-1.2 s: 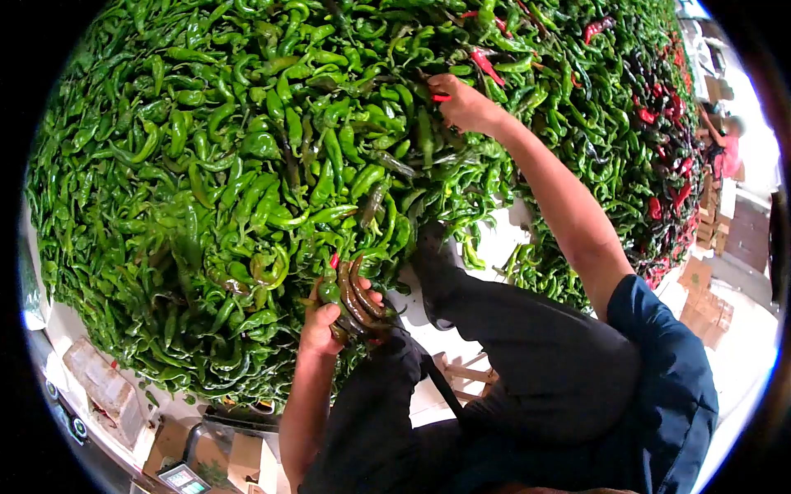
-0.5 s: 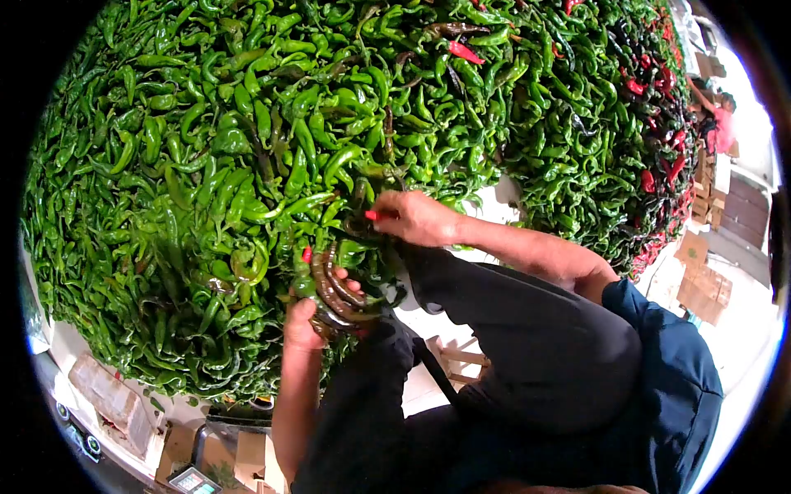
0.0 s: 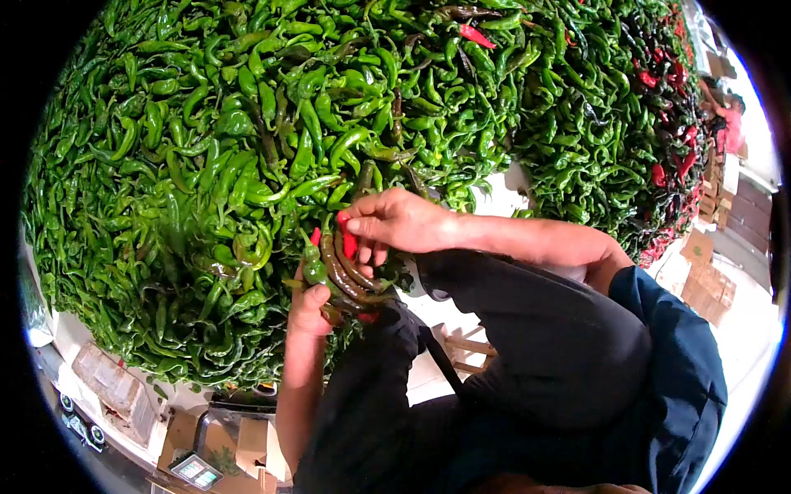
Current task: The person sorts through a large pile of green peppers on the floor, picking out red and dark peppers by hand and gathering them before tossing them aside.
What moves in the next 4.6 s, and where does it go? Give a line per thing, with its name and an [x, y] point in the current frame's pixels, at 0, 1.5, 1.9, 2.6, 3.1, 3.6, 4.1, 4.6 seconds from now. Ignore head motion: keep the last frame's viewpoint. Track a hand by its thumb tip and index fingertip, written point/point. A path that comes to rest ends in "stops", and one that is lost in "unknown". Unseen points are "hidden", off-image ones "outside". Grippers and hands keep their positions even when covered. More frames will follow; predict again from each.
bunch of dark and red peppers: [342, 277] [326, 296] [327, 296] [329, 292] [326, 293] [332, 293] [334, 295] [324, 296]
small red pepper: [347, 237] [326, 267] [328, 267] [330, 265] [328, 264] [335, 264] [335, 266] [327, 268]
slender dark brown pepper: [397, 119] [380, 168] [407, 181] [410, 185] hidden hidden hidden [404, 191]
curved dark green-brown pepper: [388, 153] [345, 177] [372, 174] [382, 181] [427, 201] [404, 184] [403, 182] [378, 170]
left hand: [323, 290]/[342, 238] [296, 300]/[319, 262] [297, 298]/[318, 262] [298, 295]/[319, 260] [296, 295]/[321, 259] [303, 290]/[325, 262] [303, 292]/[326, 265] [295, 296]/[317, 263]
right hand: [352, 219]/[355, 223] [364, 171]/[369, 176] [380, 158]/[388, 176] [393, 185]/[381, 188] [427, 193]/[424, 192] [399, 190]/[417, 173] [406, 192]/[398, 172] [382, 180]/[369, 171]

